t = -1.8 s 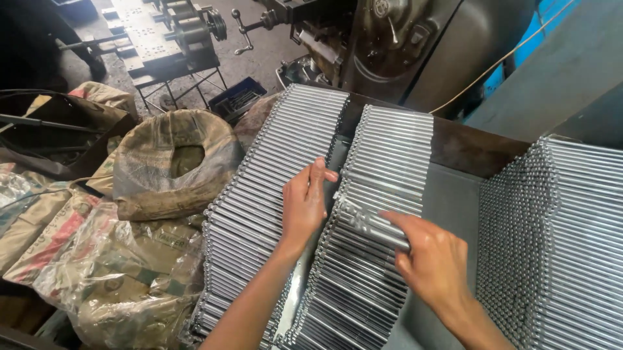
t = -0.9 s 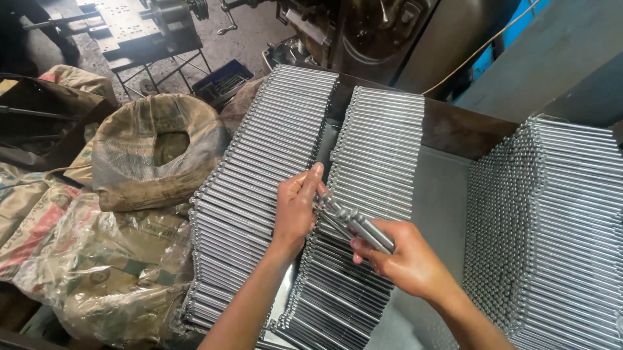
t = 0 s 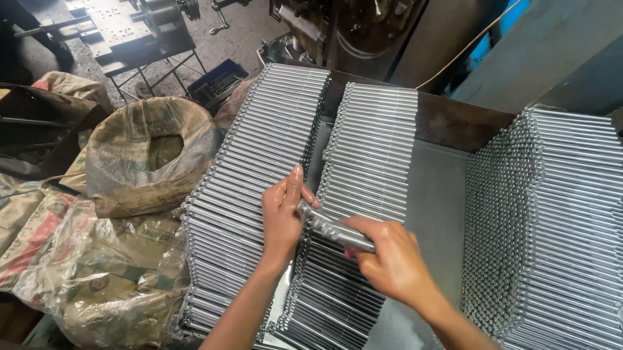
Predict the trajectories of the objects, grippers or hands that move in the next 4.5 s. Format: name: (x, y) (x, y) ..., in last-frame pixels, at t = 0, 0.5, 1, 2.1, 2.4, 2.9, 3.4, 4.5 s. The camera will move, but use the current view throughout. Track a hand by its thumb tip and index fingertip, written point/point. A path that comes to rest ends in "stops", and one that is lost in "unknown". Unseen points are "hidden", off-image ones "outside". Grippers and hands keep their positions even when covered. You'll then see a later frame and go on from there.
bunch of shiny steel rods: (341, 232) (365, 209) (347, 238) (347, 233) (360, 210) (344, 228) (348, 221) (338, 232)
left hand: (298, 169)/(317, 202) (281, 160)/(308, 189) (304, 178)/(324, 212) (309, 178)/(326, 211) (273, 165)/(300, 196) (284, 165)/(308, 194) (289, 169)/(314, 194) (289, 186)/(324, 209)
right hand: (360, 248)/(339, 229) (388, 231)/(370, 200) (371, 261)/(344, 245) (352, 248)/(342, 237) (372, 230)/(357, 204) (342, 229)/(337, 240) (384, 242)/(350, 206) (351, 240)/(335, 224)

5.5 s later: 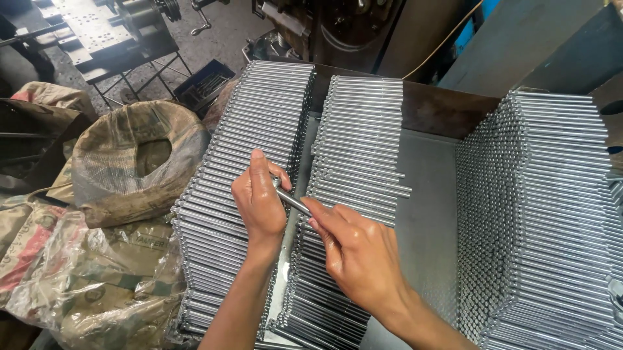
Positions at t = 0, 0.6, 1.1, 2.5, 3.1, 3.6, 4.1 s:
bunch of shiny steel rods: (300, 206) (304, 188) hidden hidden hidden hidden hidden
small metal ring gauge: (275, 182) (272, 156) (286, 158) (326, 111) (311, 145) (316, 130) (320, 135)
left hand: (258, 152)/(292, 182) (233, 127)/(264, 154) (309, 146)/(302, 134) (337, 113)/(321, 96) (327, 145)/(309, 125) (330, 134)/(312, 113) (336, 134)/(319, 111)
right hand: (317, 223)/(303, 201) (331, 216)/(319, 194) (359, 189)/(374, 155) (395, 105)/(411, 93) (406, 142)/(409, 129) (406, 135)/(412, 120) (408, 134)/(405, 119)

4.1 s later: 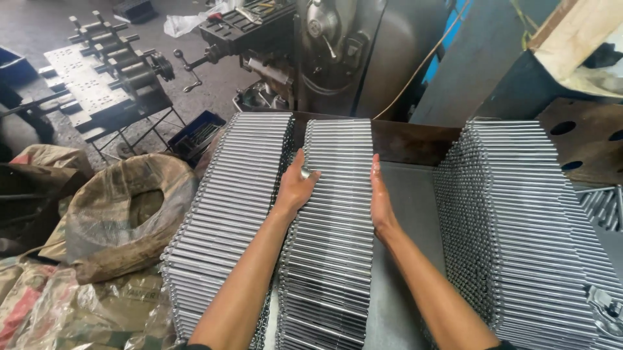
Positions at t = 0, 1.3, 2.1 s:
small metal ring gauge: (305, 174) (294, 260) (266, 270)
left hand: (319, 173)/(303, 153) (304, 232)/(306, 255) (260, 226)/(281, 260)
right hand: (381, 168)/(379, 154) (471, 227)/(483, 194) (542, 218)/(550, 221)

